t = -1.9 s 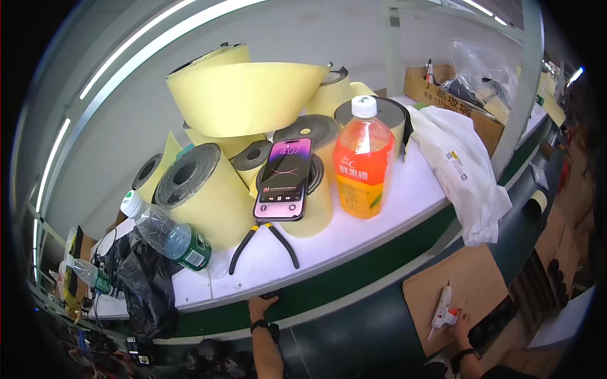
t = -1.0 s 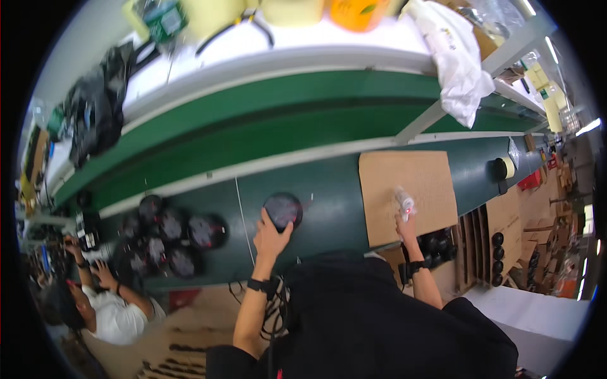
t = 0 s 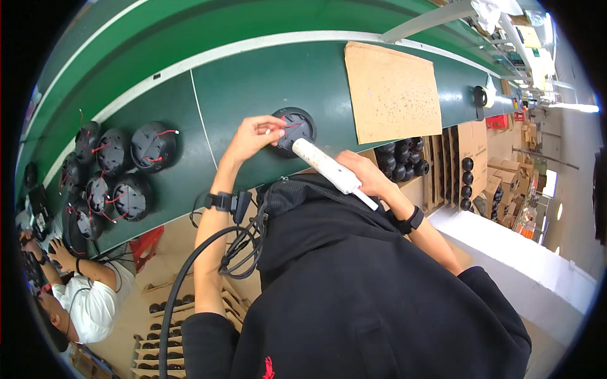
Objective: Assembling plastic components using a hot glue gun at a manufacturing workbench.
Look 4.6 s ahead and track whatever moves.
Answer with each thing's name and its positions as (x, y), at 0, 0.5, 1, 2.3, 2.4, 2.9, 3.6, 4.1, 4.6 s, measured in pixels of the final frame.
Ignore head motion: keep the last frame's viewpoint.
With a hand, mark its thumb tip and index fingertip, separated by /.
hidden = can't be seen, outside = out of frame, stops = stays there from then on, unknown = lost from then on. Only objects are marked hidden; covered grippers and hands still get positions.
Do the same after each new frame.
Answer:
white hot glue gun: (328, 168) (320, 166) (321, 162) (325, 160) (325, 159) (324, 159) (327, 163) (322, 160) (321, 157)
left hand: (284, 131)/(286, 121) (280, 109)/(282, 108) (283, 108)/(283, 109) (275, 123)/(275, 123) (273, 127)/(274, 126) (271, 152)/(271, 152) (287, 124)/(288, 116) (310, 109)/(308, 109) (309, 110)/(308, 109)
right hand: (342, 184)/(338, 168) (332, 180)/(335, 165) (337, 173)/(334, 159) (339, 173)/(344, 161) (340, 173)/(344, 161) (340, 174)/(343, 158) (338, 176)/(338, 159) (335, 175)/(341, 162) (333, 174)/(340, 159)

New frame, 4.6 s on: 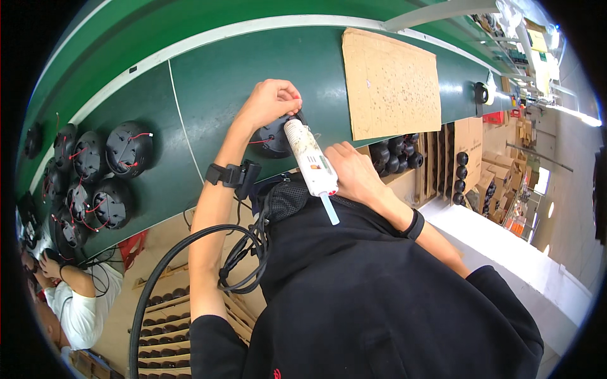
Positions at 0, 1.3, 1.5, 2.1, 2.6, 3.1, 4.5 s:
white hot glue gun: (311, 158) (315, 154) (318, 156) (332, 155) (385, 111) (366, 86) hidden
round black plastic housing with red wires: (281, 132) (280, 129) (279, 129) (279, 130) (270, 130) (245, 186) outside
left hand: (298, 104)/(297, 103) (263, 125)/(264, 119) (265, 125)/(265, 116) (270, 162)/(260, 108) (271, 160)/(250, 108) (268, 200)/(214, 186) outside
right hand: (324, 177)/(332, 161) (328, 173)/(337, 160) (331, 176)/(338, 163) (337, 171)/(334, 163) (384, 127)/(391, 116) (364, 102)/(371, 86) (284, 176)/(282, 168)

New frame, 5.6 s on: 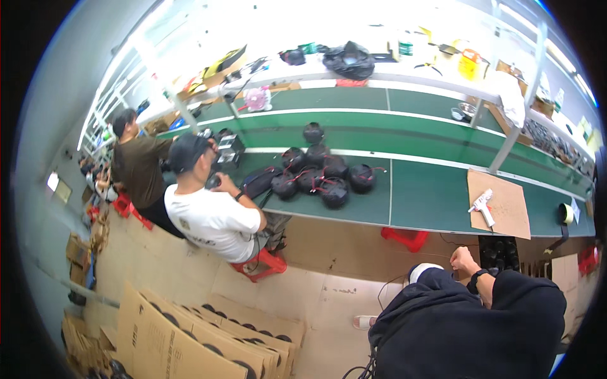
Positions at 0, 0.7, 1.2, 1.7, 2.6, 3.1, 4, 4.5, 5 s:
left hand: (333, 359)/(331, 357) (368, 327)/(367, 326) (389, 233)/(364, 215) (398, 240)/(373, 217) (397, 239)/(374, 214) unknown
right hand: (454, 264)/(452, 263) (457, 237)/(456, 248) (493, 238)/(492, 245) (497, 240)/(498, 243) stops

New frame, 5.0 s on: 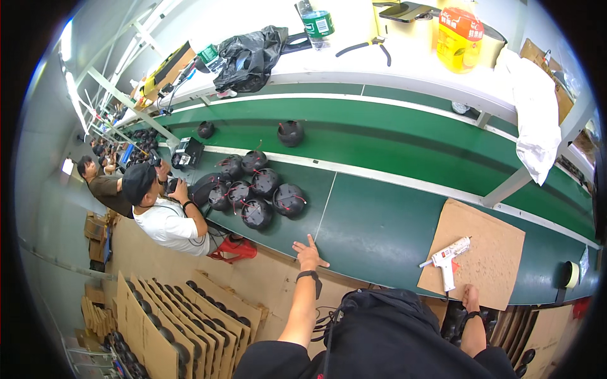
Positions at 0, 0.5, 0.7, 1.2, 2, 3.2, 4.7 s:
right hand: (466, 288)/(469, 292) (466, 288)/(469, 292) (466, 288)/(468, 291) (467, 287)/(472, 291) (446, 282)/(457, 277) (451, 278)/(456, 273) (451, 278)/(456, 271)

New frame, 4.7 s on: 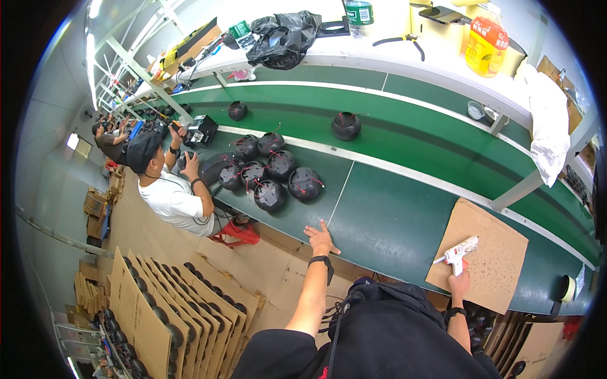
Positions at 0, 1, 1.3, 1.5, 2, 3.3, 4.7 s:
white hot glue gun: (458, 253) (458, 253) (458, 253) (459, 252) (459, 253) (456, 255) (450, 235)
round black plastic housing with red wires: (346, 126) (346, 126) (346, 126) (346, 126) (346, 126) (346, 126) (391, 178)
left hand: (338, 254)/(319, 220) (337, 254)/(318, 220) (337, 254)/(318, 220) (339, 254)/(319, 221) (338, 253)/(319, 220) (366, 161)/(358, 161) (370, 234)/(368, 219)
right hand: (455, 278)/(461, 271) (455, 277)/(460, 272) (455, 277)/(461, 271) (456, 277)/(461, 272) (456, 276)/(460, 271) (453, 281)/(464, 270) (443, 258)/(445, 253)

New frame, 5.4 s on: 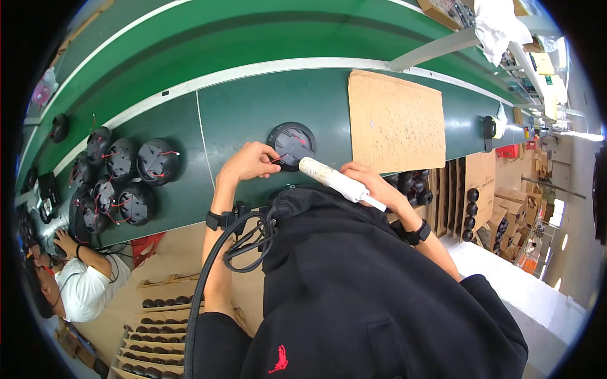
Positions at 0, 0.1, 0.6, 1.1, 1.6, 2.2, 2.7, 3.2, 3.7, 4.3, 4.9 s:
white hot glue gun: (335, 181) (334, 182) (323, 177) (321, 175) (322, 175) (323, 175) (325, 175) (327, 173) (322, 170) stops
round black plastic housing with red wires: (291, 146) (292, 145) (285, 142) (278, 138) (278, 139) (276, 141) (277, 138) (285, 134) (284, 135) (282, 129) (281, 127)
left hand: (278, 169)/(278, 160) (280, 161)/(281, 155) (288, 127)/(293, 127) (289, 129)/(294, 129) (283, 132)/(289, 130) (265, 168)/(269, 162) (269, 142)/(271, 133) (303, 127)/(303, 126) (309, 123)/(310, 125) (292, 131)/(294, 133) (283, 139)/(287, 139)
right hand: (350, 195)/(342, 179) (349, 196)/(341, 181) (338, 193)/(331, 176) (335, 191)/(332, 175) (337, 191)/(337, 177) (336, 190)/(340, 177) (339, 190)/(337, 175) (340, 190)/(338, 174) (336, 185)/(337, 172) stops

